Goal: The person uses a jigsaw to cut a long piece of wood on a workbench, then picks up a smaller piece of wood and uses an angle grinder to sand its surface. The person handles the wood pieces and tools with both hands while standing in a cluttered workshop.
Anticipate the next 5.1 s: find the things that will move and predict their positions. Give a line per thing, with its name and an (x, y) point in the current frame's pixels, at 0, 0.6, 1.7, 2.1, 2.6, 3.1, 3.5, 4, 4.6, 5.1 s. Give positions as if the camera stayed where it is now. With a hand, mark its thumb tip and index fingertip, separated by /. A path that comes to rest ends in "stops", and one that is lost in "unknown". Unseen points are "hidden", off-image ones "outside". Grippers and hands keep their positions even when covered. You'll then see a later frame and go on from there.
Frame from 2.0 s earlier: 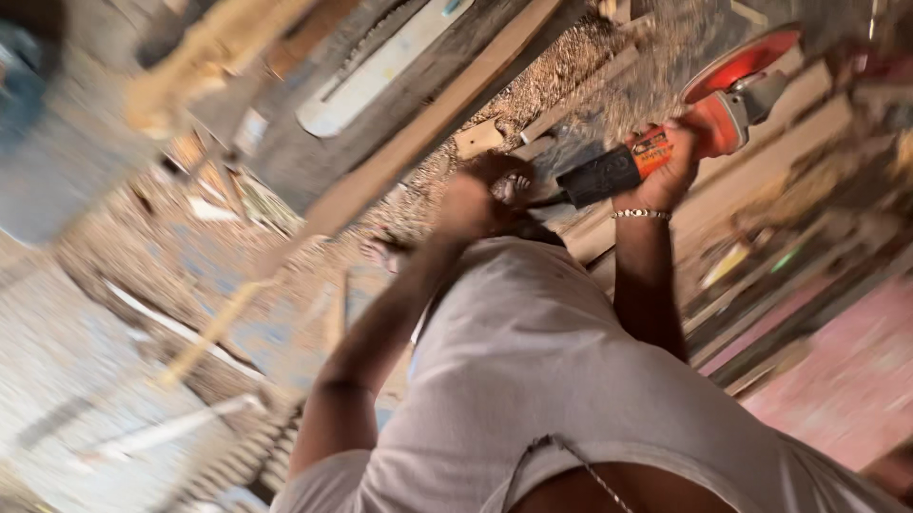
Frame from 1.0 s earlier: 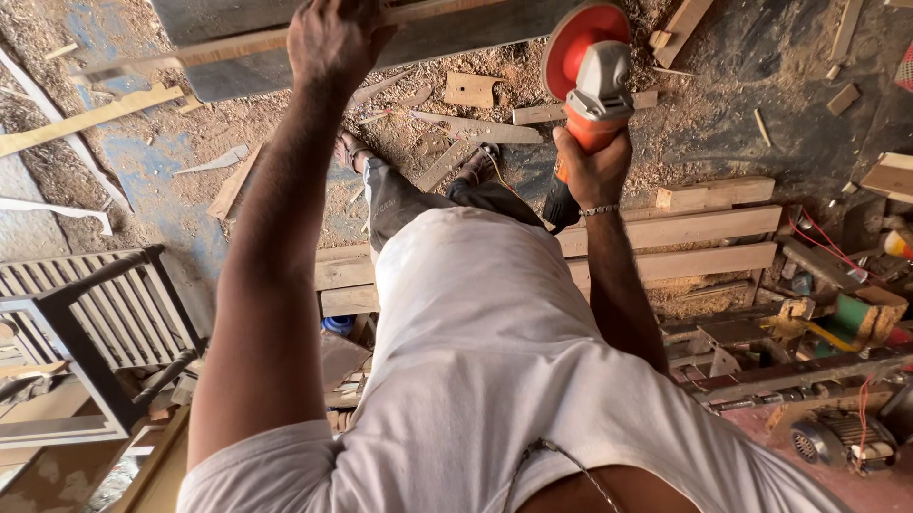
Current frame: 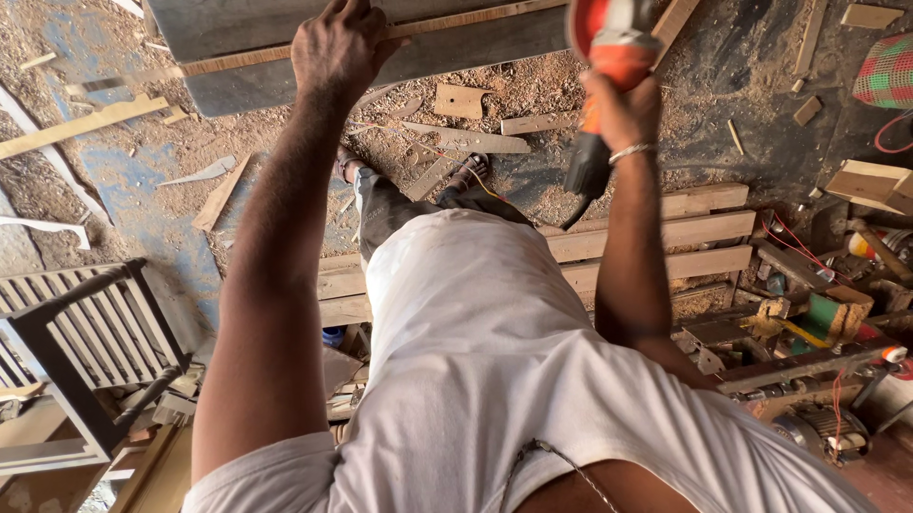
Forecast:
orange and black angle grinder: (616, 68) (514, 63) (538, 61) (651, 47) (689, 31) (521, 54) (567, 54) (680, 55) (656, 134) (576, 135)
long curved wooden slat: (411, 29) (416, 22) (424, 17) (425, 21) (433, 15) (420, 18) (429, 17) (429, 12) (418, 31) (427, 22)
left hand: (405, 47)/(368, 26) (412, 40)/(378, 20) (412, 39)/(380, 18) (400, 42)/(368, 26) (404, 40)/(373, 22) (408, 41)/(379, 18) (402, 39)/(371, 23) (394, 37)/(367, 21) (174, 108)/(139, 50) (203, 74)/(192, 74)
right hand: (587, 76)/(602, 69) (494, 85)/(529, 52) (513, 81)/(544, 54) (623, 52)/(631, 51) (675, 35)/(672, 42) (505, 83)/(539, 46) (542, 79)/(565, 59) (672, 44)/(669, 53) (646, 130)/(648, 124) (563, 125)/(574, 117)

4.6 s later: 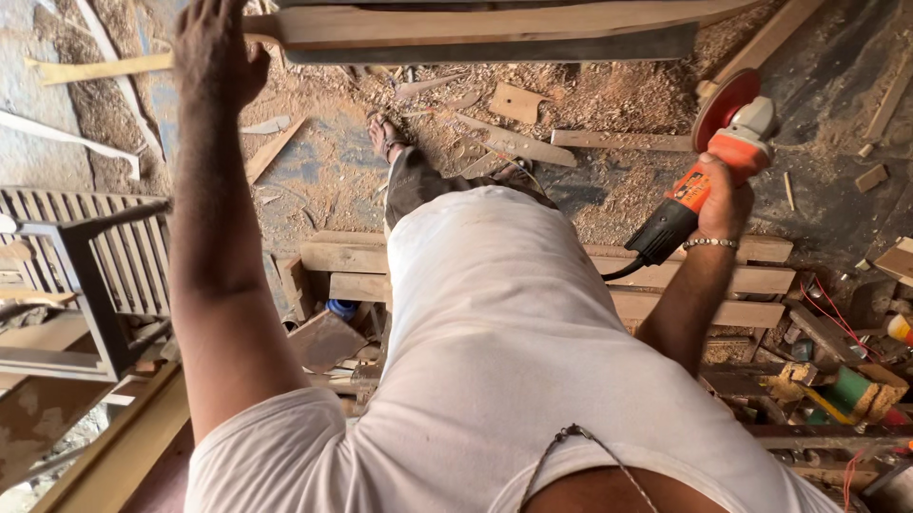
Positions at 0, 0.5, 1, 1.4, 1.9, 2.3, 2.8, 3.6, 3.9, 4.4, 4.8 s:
orange and black angle grinder: (718, 164) (638, 149) (684, 78) (612, 43) (444, 48) (461, 59) (494, 50) (662, 61) (707, 67) (776, 87) (660, 53)
long curved wooden slat: (499, 23) (513, 15) (535, 14) (521, 15) (531, 13) (542, 14) (568, 11) (506, 25) (506, 30) (495, 38) (499, 31)
left hand: (257, 55)/outside (289, 29)/(279, 28) (304, 36)/(293, 28) (316, 41)/(303, 31) (327, 37)/(318, 29) (327, 38)/(321, 33) (326, 34)/(308, 32) (286, 41)/(271, 39) (275, 40)/(258, 38) (264, 35)/(249, 42) (267, 30)/(251, 39)
right hand: (708, 158)/(710, 153) (627, 136)/(639, 131) (654, 76)/(670, 71) (579, 51)/(607, 50) (414, 72)/(460, 53) (431, 79)/(466, 68) (468, 69)/(483, 70) (624, 73)/(646, 68) (673, 77)/(687, 77) (760, 77)/(761, 85) (633, 76)/(646, 65)

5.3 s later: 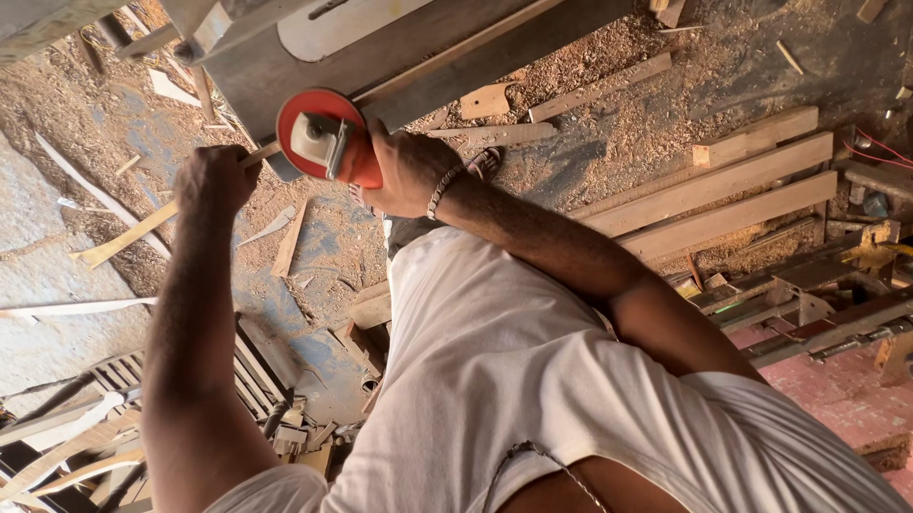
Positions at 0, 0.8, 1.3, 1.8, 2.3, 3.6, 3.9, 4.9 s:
orange and black angle grinder: (354, 157) (623, 28) (700, 34) (685, 143) (643, 184) (478, 142) (395, 137) (510, 78)
long curved wooden slat: (449, 54) (445, 54) (439, 57) (436, 41) (436, 49) (495, 20) (474, 33) (449, 49)
left hand: (257, 163)/(251, 162) (248, 158)/(237, 166) (248, 166)/(229, 176) (248, 183)/(224, 170) (250, 188)/(251, 196) (284, 144)/(268, 140) (294, 141)/(276, 130) (282, 148)/(270, 144)
right hand: (375, 184)/(385, 130) (596, 56)/(605, 40) (685, 8)/outside (685, 134)/(675, 146) (634, 183)/(631, 184) (451, 168)/(472, 136) (376, 168)/(399, 119) (486, 108)/(528, 71)

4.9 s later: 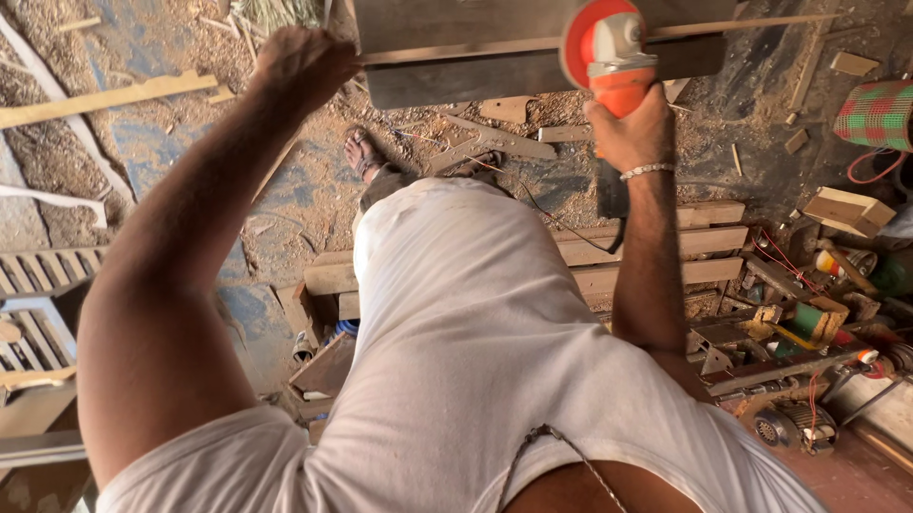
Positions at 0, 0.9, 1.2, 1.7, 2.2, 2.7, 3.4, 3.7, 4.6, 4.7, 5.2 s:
orange and black angle grinder: (621, 88) (709, 104) (550, 90) (503, 85) (552, 84) (500, 93) (555, 88) (539, 86) (607, 91) (616, 90) (601, 83)
long curved wooden slat: (556, 41) (589, 36) (596, 36) (591, 35) (600, 35) (591, 35) (597, 35) (590, 33) (531, 34) (540, 32) (538, 40)
left hand: (349, 72)/(334, 63) (340, 76)/(325, 68) (348, 65)/(355, 55) (365, 66)/(351, 48) (358, 67)/(355, 56) (357, 69)/(348, 56) stops
right hand: (590, 107)/(634, 89) (684, 111)/(697, 97) (526, 109)/(537, 84) (479, 111)/(521, 77) (517, 103)/(560, 70) (478, 122)/(521, 93) (525, 108)/(562, 79) (512, 109)/(553, 84) (571, 103)/(606, 80) (580, 103)/(609, 84) (567, 99)/(608, 83)

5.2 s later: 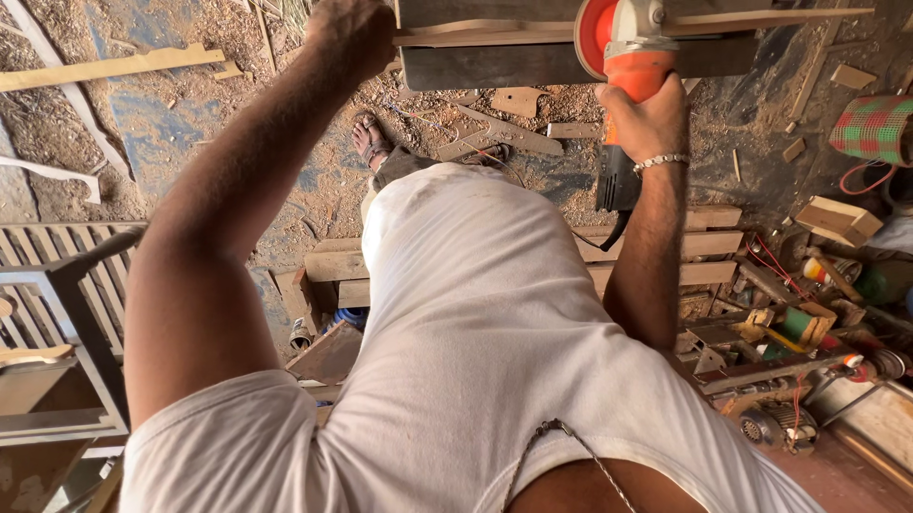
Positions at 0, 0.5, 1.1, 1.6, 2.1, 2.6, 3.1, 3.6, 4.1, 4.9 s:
orange and black angle grinder: (636, 76) (591, 69) (564, 62) (590, 71) (547, 66) (564, 69) (622, 78) (570, 74) (634, 80) (825, 101)
long curved wooden slat: (571, 30) (633, 27) (627, 26) (635, 25) (617, 27) (624, 27) (555, 34) (619, 30) (563, 36) (585, 37)
left hand: (388, 45)/(374, 33) (383, 43)/(373, 36) (382, 43)/(376, 33) (384, 43)/(376, 34) (382, 46)/(375, 33) (381, 46)/(375, 32) (378, 43)/(372, 38) (380, 41)/(377, 35) (375, 49)/(367, 47) (354, 35)/(335, 50)
right hand: (602, 90)/(642, 77) (560, 88)/(597, 75) (536, 87)/(572, 63) (560, 89)/(600, 73) (520, 93)/(560, 64) (536, 93)/(577, 65) (589, 93)/(633, 73) (542, 92)/(579, 72) (606, 95)/(643, 80) (793, 111)/(842, 90)

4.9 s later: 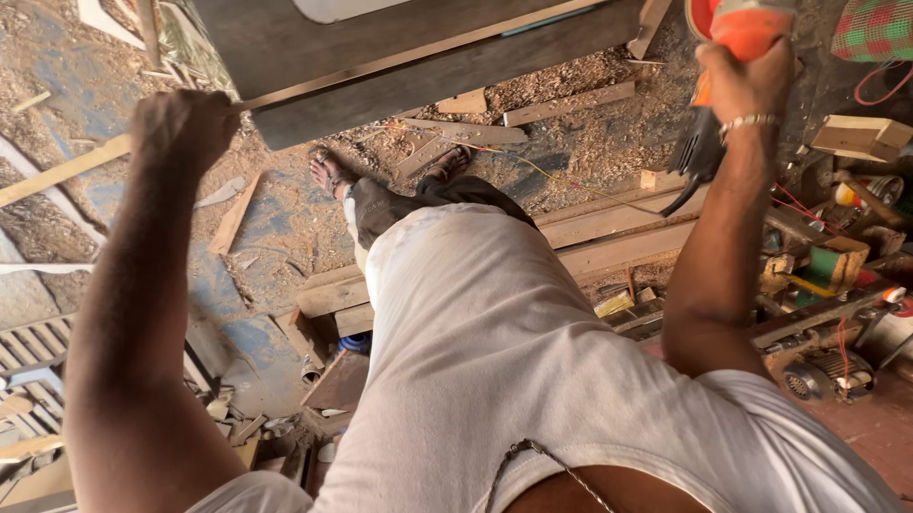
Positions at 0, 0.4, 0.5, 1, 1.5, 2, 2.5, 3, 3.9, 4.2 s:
orange and black angle grinder: (739, 43) (590, 94) (573, 94) (648, 65) (710, 64) (593, 89) (612, 75) (690, 87) (690, 52) (731, 66)
long curved wooden slat: (471, 37) (450, 46) (457, 46) (460, 41) (432, 40) (402, 49) (409, 50) (404, 53) (406, 52) (402, 46)
left hand: (230, 102)/(219, 120) (241, 116)/(224, 125) (240, 123)/(224, 127) (217, 126)/(197, 133) (175, 114)/(144, 133) (138, 134)/(101, 146) (137, 142)/(101, 162) (130, 148)/(94, 173) (143, 142)/(110, 167) (146, 145)/(97, 148)
right hand: (705, 62)/(756, 25) (569, 119)/(604, 84) (551, 117)/(589, 81) (624, 85)/(668, 53) (698, 50)/(716, 40) (576, 110)/(605, 82) (597, 91)/(620, 69) (689, 49)/(695, 51) (669, 56)/(681, 48) (712, 66)/(716, 67)

